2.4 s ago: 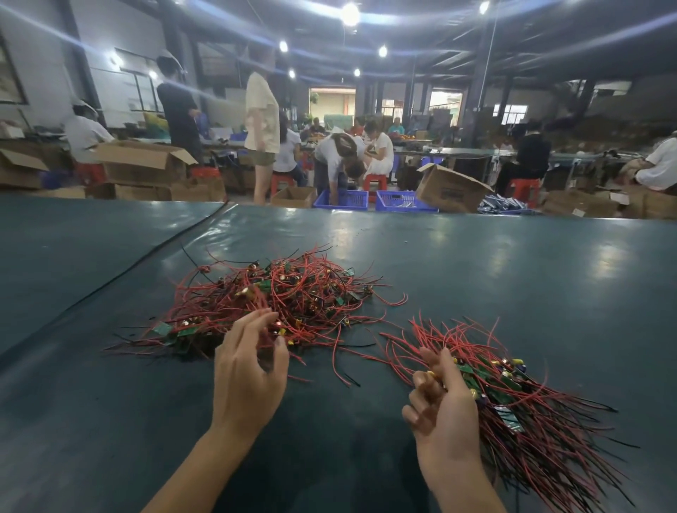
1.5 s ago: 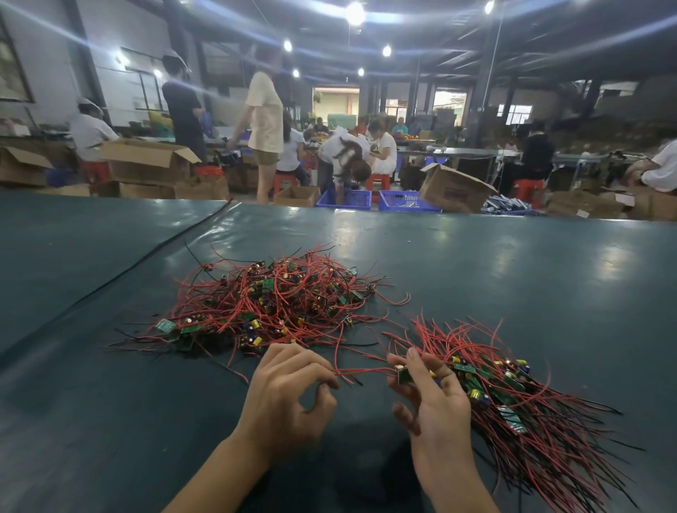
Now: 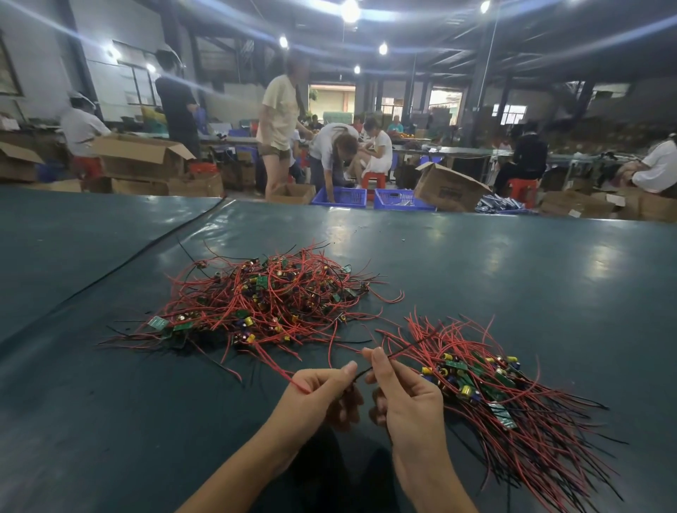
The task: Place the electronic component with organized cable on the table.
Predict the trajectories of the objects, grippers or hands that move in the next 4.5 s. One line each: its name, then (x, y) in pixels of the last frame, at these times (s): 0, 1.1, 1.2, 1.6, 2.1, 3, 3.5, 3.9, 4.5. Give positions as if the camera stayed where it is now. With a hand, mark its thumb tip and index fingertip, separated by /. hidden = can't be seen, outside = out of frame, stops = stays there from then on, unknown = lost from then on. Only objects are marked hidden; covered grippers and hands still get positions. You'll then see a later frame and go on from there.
small circuit board with red and black wires: (345, 387) (344, 383) (340, 377) (316, 342) (338, 390) (339, 364) (351, 379) stops
left hand: (357, 363)/(366, 402) (364, 371)/(358, 405) (363, 365)/(353, 400) (314, 331)/(330, 349) (361, 389)/(344, 414) (349, 352)/(359, 397) (357, 362)/(375, 392) (354, 349)/(353, 399) (355, 355)/(348, 405)
right hand: (370, 354)/(355, 368) (416, 346)/(398, 351) (416, 345)/(397, 351) (378, 354)/(370, 357) (354, 363)/(337, 386) (363, 358)/(345, 360) (360, 355)/(341, 374) (407, 339)/(383, 345) (419, 336)/(395, 337)

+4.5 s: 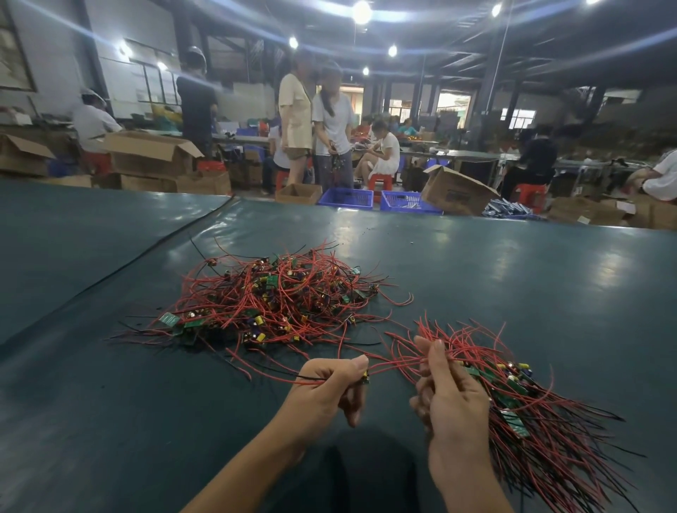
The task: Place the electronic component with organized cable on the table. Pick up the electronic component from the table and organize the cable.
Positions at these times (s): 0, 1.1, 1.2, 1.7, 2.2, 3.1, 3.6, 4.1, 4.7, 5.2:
small circuit board with red and black wires: hidden (244, 337) (242, 336) (295, 368) (361, 406) (316, 336) (346, 344) (363, 365) (364, 385) (358, 380)
left hand: (370, 357)/(362, 408) (249, 340)/(241, 321) (241, 338)/(241, 324) (323, 347)/(323, 363) (368, 367)/(366, 410) (299, 319)/(313, 319) (334, 340)/(331, 335) (359, 361)/(341, 359) (368, 367)/(362, 402) (362, 358)/(364, 393)
right hand: (434, 340)/(409, 340) (456, 347)/(420, 346) (451, 347)/(416, 347) (397, 350)/(374, 361) (369, 378)/(366, 366) (391, 362)/(386, 353) (397, 361)/(390, 351) (376, 358)/(364, 381) (371, 363)/(355, 373) (386, 353)/(367, 381)

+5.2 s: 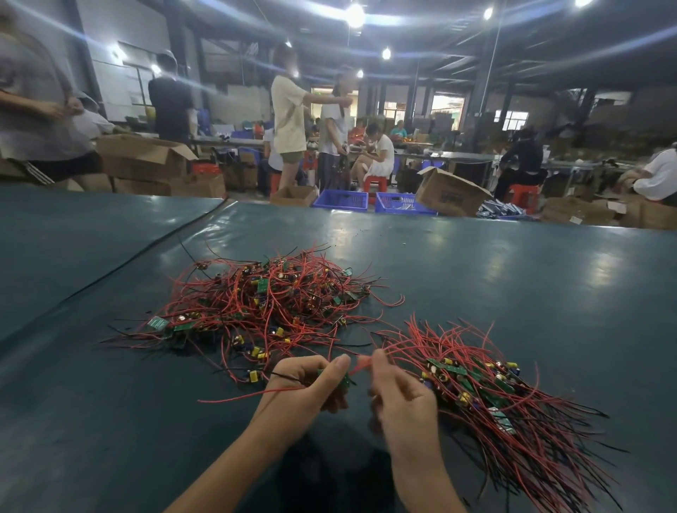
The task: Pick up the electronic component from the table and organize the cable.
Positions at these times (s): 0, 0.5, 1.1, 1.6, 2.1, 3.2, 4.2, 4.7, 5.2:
small circuit board with red and black wires: (345, 381) (340, 379) (324, 345) (332, 392) (336, 359) (336, 370) (331, 366) (358, 383) (429, 376)
left hand: (348, 359)/(351, 394) (349, 353)/(341, 398) (338, 358)/(339, 342) outside (337, 375)/(374, 384) (344, 357)/(348, 386) (337, 354)/(340, 394) (344, 354)/(350, 382) (285, 350)/(284, 339)
right hand: (372, 353)/(354, 382) (438, 346)/(416, 353) (472, 344)/(426, 345) (360, 349)/(345, 413) (372, 356)/(354, 365) (415, 344)/(397, 351) (418, 343)/(392, 351) (372, 356)/(346, 404) (462, 350)/(436, 370)

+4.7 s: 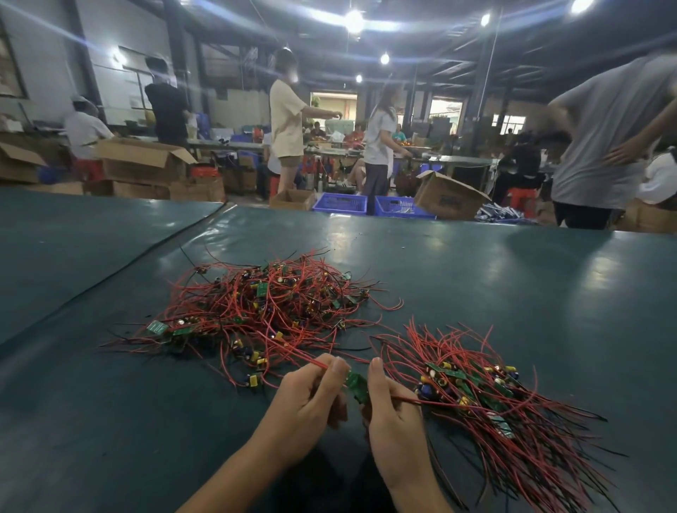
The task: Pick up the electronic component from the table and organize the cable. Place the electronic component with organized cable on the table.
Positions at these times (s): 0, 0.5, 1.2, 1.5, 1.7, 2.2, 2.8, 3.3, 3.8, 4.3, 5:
small circuit board with red and black wires: (358, 387) (428, 380) hidden hidden hidden hidden hidden hidden hidden hidden hidden
small circuit board with red and black wires: hidden hidden (268, 346) (320, 363) (344, 388) (383, 380) (370, 399) (356, 372) (357, 378) (352, 374) (351, 381)
left hand: (344, 358)/(350, 386) (285, 354)/(284, 343) (280, 338)/(278, 347) (317, 348)/(327, 358) (344, 368)/(347, 387) (270, 335)/(261, 320) (364, 378)/(372, 391) (346, 362)/(340, 370) (361, 362)/(368, 379) (341, 355)/(339, 386) (369, 378)/(372, 392)
right hand: (372, 360)/(346, 408) (461, 354)/(435, 374) (424, 359)/(410, 364) (387, 359)/(371, 370) (347, 380)/(344, 371) (398, 358)/(372, 367) (399, 353)/(381, 399) (404, 351)/(376, 380) (396, 352)/(362, 378) (403, 350)/(371, 373) (398, 352)/(363, 369)

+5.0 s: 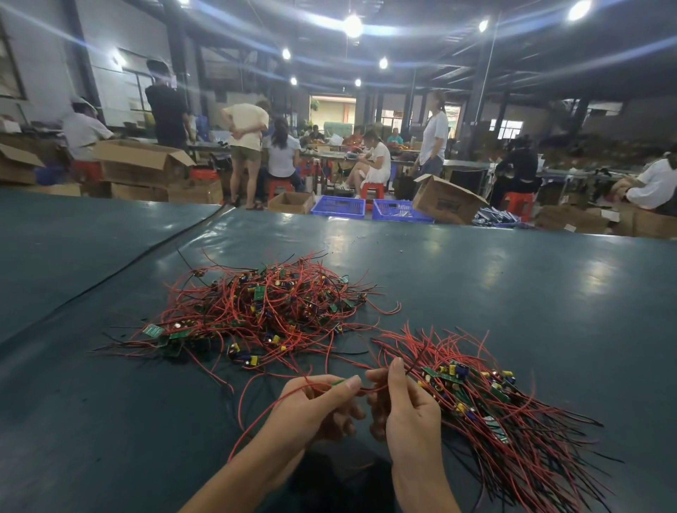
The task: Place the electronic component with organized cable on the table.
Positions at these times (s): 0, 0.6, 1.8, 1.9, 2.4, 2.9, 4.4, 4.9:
small circuit board with red and black wires: (347, 386) (345, 399) (326, 390) (326, 391) (319, 361) (328, 382) (348, 395) (349, 399)
left hand: (365, 383)/(368, 398) (369, 395)/(371, 406) (353, 383)/(352, 413) (350, 383)/(352, 415) (323, 357)/(327, 365) (337, 353)/(335, 399) (364, 385)/(354, 419) (363, 393)/(351, 424)
right hand: (394, 357)/(359, 374) (367, 364)/(338, 388) (355, 370)/(343, 378) (366, 366)/(350, 375) (418, 359)/(398, 367) (351, 371)/(325, 390) (363, 368)/(345, 379) (428, 360)/(412, 358)

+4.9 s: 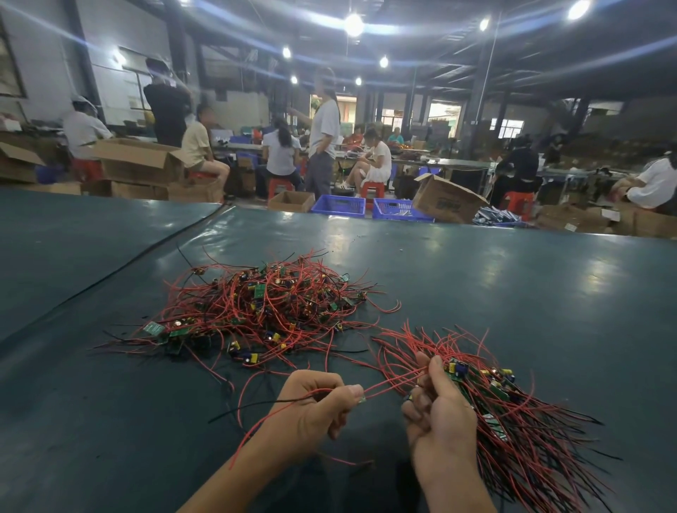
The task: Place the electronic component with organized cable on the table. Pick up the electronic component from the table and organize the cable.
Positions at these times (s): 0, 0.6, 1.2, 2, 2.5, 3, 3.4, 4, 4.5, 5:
small circuit board with red and black wires: (349, 397) (341, 390) (331, 379) (418, 372) (430, 374) (429, 372) hidden hidden hidden hidden
small circuit board with red and black wires: (250, 359) (250, 359) (250, 359) (250, 359) (247, 356) (286, 340) (341, 369) (362, 370) (368, 364) (349, 380)
left hand: (363, 390)/(351, 421) (360, 378)/(346, 412) (352, 371)/(333, 405) (330, 360)/(316, 395) (268, 358)/(268, 338) (278, 326)/(289, 320) (329, 355)/(335, 353) (336, 359)/(340, 370) (321, 360)/(353, 350) (350, 376)/(357, 372)
right hand: (428, 357)/(411, 356) (355, 365)/(336, 375) (434, 348)/(416, 354) (429, 352)/(404, 405) (449, 353)/(418, 380) (438, 352)/(407, 380) (353, 371)/(336, 394) (368, 360)/(355, 394) (378, 359)/(366, 389) (347, 374)/(336, 382)

